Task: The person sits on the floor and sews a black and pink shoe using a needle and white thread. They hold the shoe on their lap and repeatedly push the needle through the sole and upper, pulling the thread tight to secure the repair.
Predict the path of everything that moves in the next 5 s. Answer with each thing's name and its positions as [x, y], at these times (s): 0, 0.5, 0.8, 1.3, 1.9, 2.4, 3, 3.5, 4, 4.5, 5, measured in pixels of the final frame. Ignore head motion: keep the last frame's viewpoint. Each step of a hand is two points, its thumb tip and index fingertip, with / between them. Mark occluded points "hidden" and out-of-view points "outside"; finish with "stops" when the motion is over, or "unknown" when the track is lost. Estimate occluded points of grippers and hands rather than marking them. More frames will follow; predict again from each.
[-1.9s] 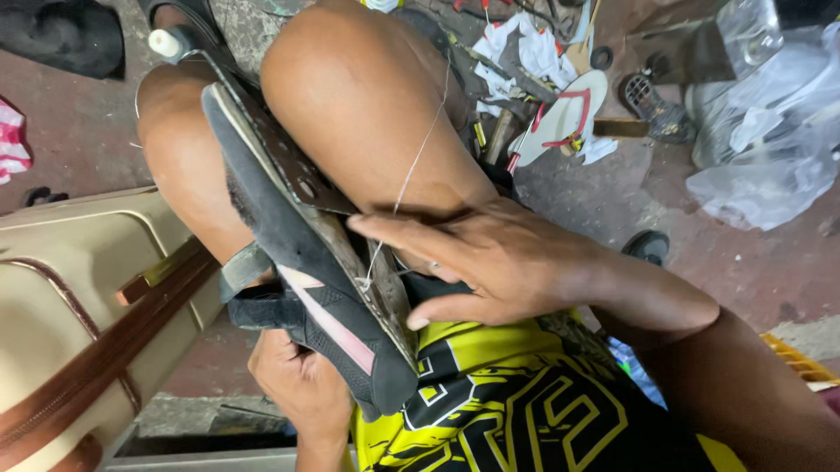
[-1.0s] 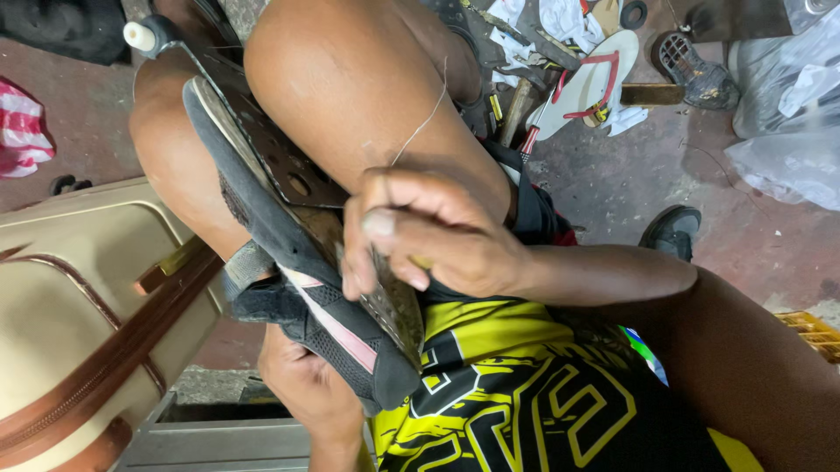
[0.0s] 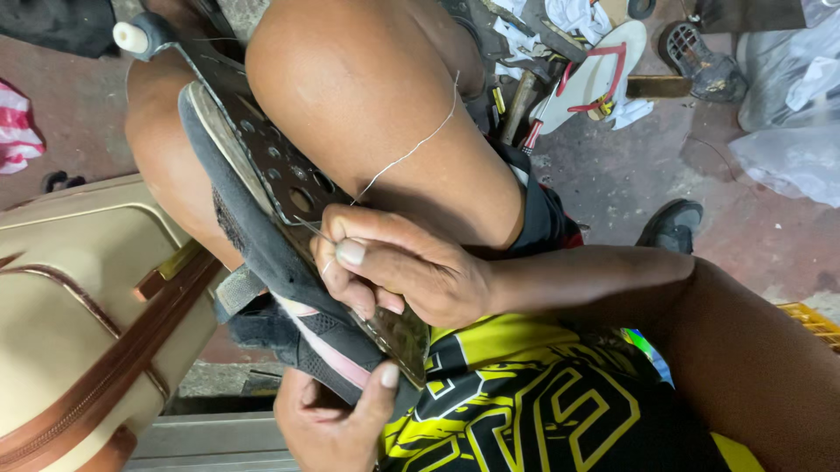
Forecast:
black and pink shoe: [291, 273] [290, 267] [291, 263] [301, 261] [297, 263] [306, 267] [344, 264] [340, 256] [314, 261] [315, 255] [308, 255]
stitching awl needle: [318, 232] [336, 274] [345, 296] hidden hidden hidden [401, 255] [390, 260] hidden hidden hidden
white thread: [381, 177] [404, 162] [404, 162] [404, 162] [404, 162] [404, 162] [404, 162] [296, 391] [407, 145] [405, 146] [371, 263]
left hand: [389, 370]/[352, 326] [327, 375]/[304, 328] [326, 372]/[301, 327] [349, 389]/[337, 350] [385, 350]/[339, 325] [343, 376]/[329, 357] [299, 327]/[258, 313] [254, 413]/[283, 406] [330, 309]/[346, 326] [339, 303]/[340, 303] [337, 310]/[329, 296]
right hand: [340, 249]/[341, 291] [405, 278]/[371, 264] [401, 299]/[347, 287] [414, 313]/[356, 289] [399, 303]/[365, 280] [376, 289]/[369, 272] [411, 263]/[391, 253] [408, 257]/[391, 254] [395, 287]/[376, 270] [417, 294]/[378, 270] [380, 290]/[410, 241]

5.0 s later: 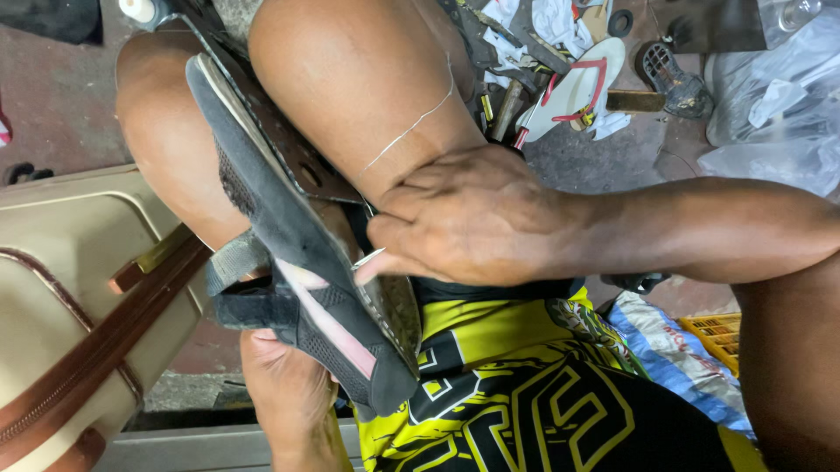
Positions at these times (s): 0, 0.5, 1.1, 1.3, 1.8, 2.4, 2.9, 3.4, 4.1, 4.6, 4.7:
black and pink shoe: [302, 249] [310, 246] [301, 244] [294, 246] [276, 216] [262, 220] [343, 239] [336, 241] [305, 252] [296, 255] [298, 254]
stitching awl needle: hidden [412, 244] [385, 267] [444, 265] hidden hidden [418, 222] [404, 245] [378, 266] [405, 253] [439, 235]
white thread: [370, 257] [386, 252] [364, 281] [389, 289] [352, 305] [376, 306] [401, 230] [291, 319] [387, 204] [381, 257] [382, 262]
left hand: [328, 308]/[320, 294] [322, 345]/[296, 325] [310, 315]/[279, 302] [311, 337]/[288, 296] [408, 319]/[319, 211] [395, 321]/[309, 239] [301, 296]/[277, 267] [280, 331]/[277, 368] [331, 299]/[297, 307] [242, 361]/[285, 370] [235, 357]/[280, 374]
right hand: [379, 285]/[410, 236] [426, 265]/[477, 228] [379, 300]/[374, 271] [419, 310]/[420, 303] [381, 289]/[386, 268] [417, 285]/[382, 241] [416, 279]/[385, 180] [370, 307]/[355, 195] [419, 314]/[354, 201] [390, 294]/[394, 261] [401, 264]/[417, 252]

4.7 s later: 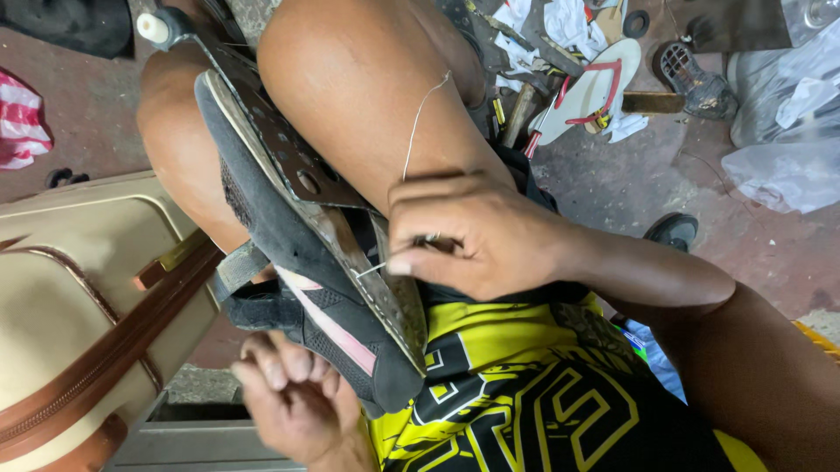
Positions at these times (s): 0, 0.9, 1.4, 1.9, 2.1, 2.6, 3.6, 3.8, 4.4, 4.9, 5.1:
black and pink shoe: [302, 260] [300, 282] [289, 269] [278, 258] [288, 265] [284, 261] [298, 251] [300, 238] [342, 251] [368, 224] [354, 238]
stitching awl needle: [430, 241] [356, 240] [357, 241] [322, 200] [379, 200] [342, 275] hidden hidden [394, 237] [449, 194] [443, 210]
white thread: [374, 269] [384, 167] [386, 152] [398, 146] [375, 235] [389, 168] [389, 168] [389, 168] [268, 363] [226, 359] [224, 290]
left hand: [242, 359]/[285, 375] [337, 344]/[346, 323] [392, 361]/[350, 313] [378, 349]/[332, 302] [353, 357]/[299, 300] [335, 374]/[285, 299] [394, 345]/[365, 344] [402, 334]/[370, 334] [264, 366]/[281, 369] [336, 375]/[355, 366] [362, 318]/[368, 329]
right hand: [393, 270]/[410, 258] [312, 259]/[354, 268] [335, 208]/[347, 258] [345, 207]/[326, 239] [403, 212]/[382, 204] [382, 281]/[337, 266] [393, 282]/[363, 253] [381, 267]/[347, 240] [415, 241]/[392, 234] [436, 212]/[420, 212] [428, 230]/[403, 234]

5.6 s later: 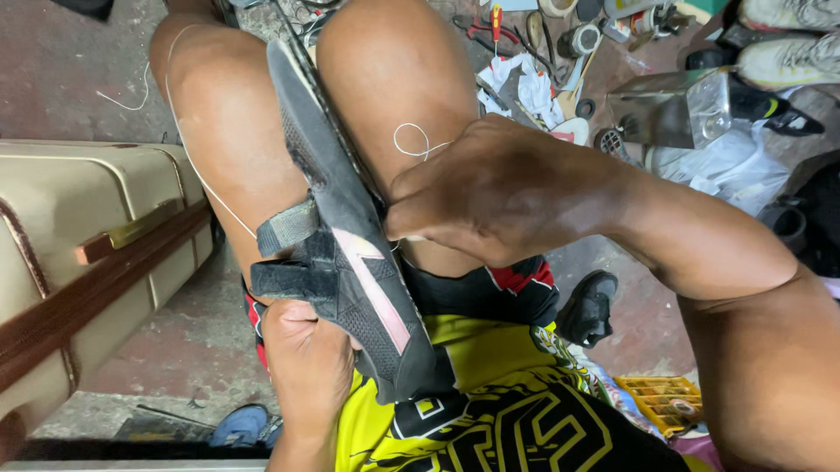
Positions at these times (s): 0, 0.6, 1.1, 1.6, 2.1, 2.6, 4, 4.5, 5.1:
black and pink shoe: [352, 229] [339, 223] [319, 235] [330, 231] [333, 226] [314, 198] [377, 227] [356, 231] [341, 233]
stitching awl needle: [400, 240] hidden hidden hidden [435, 228] [480, 254] [448, 220] [435, 233] [450, 214]
white thread: [230, 212] [419, 144] [409, 220] [415, 220] [420, 236] [435, 277] [285, 286] [423, 217] [396, 225]
left hand: [341, 306]/[351, 324] [344, 278]/[346, 283] [325, 288]/[328, 287] [348, 327]/[313, 307] [334, 274]/[331, 267] [406, 298]/[371, 192] [304, 296]/[253, 315] [246, 322]/[222, 313] [322, 291]/[305, 287]
right hand: [427, 245]/[407, 235] [436, 252]/[409, 229] [406, 246]/[445, 197] [438, 240]/[472, 210] [394, 266]/[395, 231] [437, 300]/[428, 285] [408, 283]/[404, 169] [391, 295]/[385, 179] [425, 261]/[401, 166]

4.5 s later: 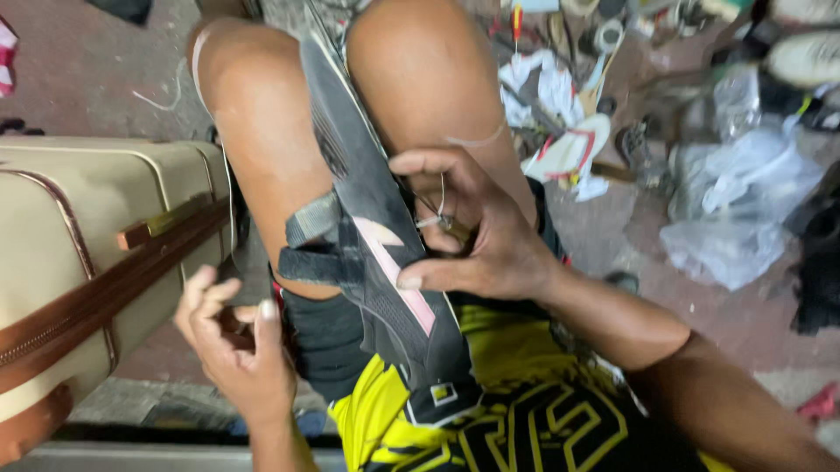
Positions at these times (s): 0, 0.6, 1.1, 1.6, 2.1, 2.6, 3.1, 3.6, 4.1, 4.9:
black and pink shoe: [370, 223] [356, 224] [320, 237] [330, 229] [344, 228] [309, 225] [306, 236] [319, 230] [331, 235] [335, 220]
stitching awl needle: [449, 226] [464, 207] [475, 203] [413, 202] [405, 165] [387, 144] [489, 229] [373, 241] hidden hidden
white thread: [437, 210] [408, 218] [407, 222] [456, 117] [461, 114] [457, 112] [480, 114] stops
left hand: [263, 311]/[240, 302] [336, 282]/[320, 277] [280, 309]/[290, 298] [357, 295]/[356, 305] [396, 360]/[355, 280] [421, 330]/[370, 288] [352, 354]/[311, 282] [351, 367]/[319, 283] [383, 366]/[347, 323] [367, 340]/[352, 312]
right hand: [404, 287]/[400, 171] [438, 253]/[416, 157] [445, 218]/[452, 214] [380, 214]/[402, 234] [406, 175]/[405, 216] [409, 167]/[388, 202] [452, 232]/[432, 204] [413, 261]/[378, 234] [459, 283]/[406, 242] [427, 235]/[409, 216]

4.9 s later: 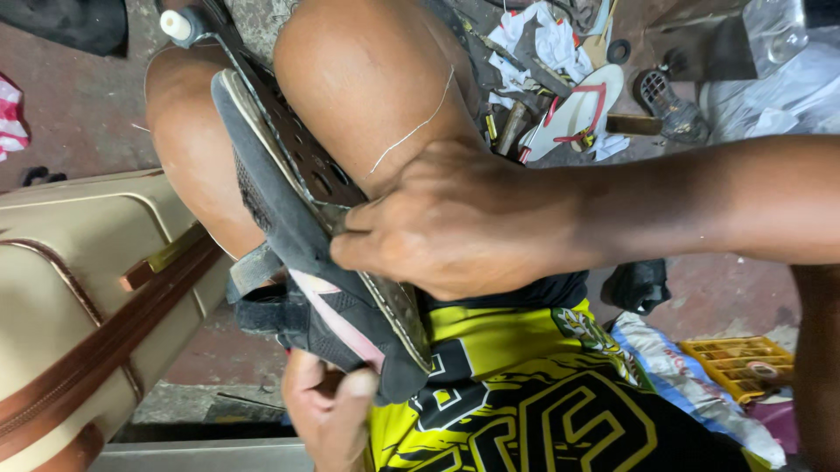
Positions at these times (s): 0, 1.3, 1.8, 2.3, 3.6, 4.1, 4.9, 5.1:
black and pink shoe: [312, 256] [358, 251] [355, 259] [335, 250] [337, 290] [336, 308] [345, 295] [345, 297]
stitching awl needle: hidden [404, 238] hidden hidden hidden hidden hidden [407, 296]
white thread: [407, 135] [226, 267] [240, 257] [235, 249] [234, 325] [234, 306] [361, 440] [331, 450]
left hand: [364, 365]/[351, 336] [364, 326]/[373, 348] [359, 304]/[373, 336] [352, 296]/[353, 316] [347, 341]/[314, 345] [298, 318]/[272, 319] [305, 433]/[299, 431] [314, 460]/[319, 452]
right hand: [398, 265]/[377, 249] [431, 241]/[395, 241] [411, 258]/[406, 245] [425, 270]/[386, 256] [371, 304]/[368, 290] [358, 288]/[366, 284] [386, 278]/[392, 278] [381, 281]/[387, 279]

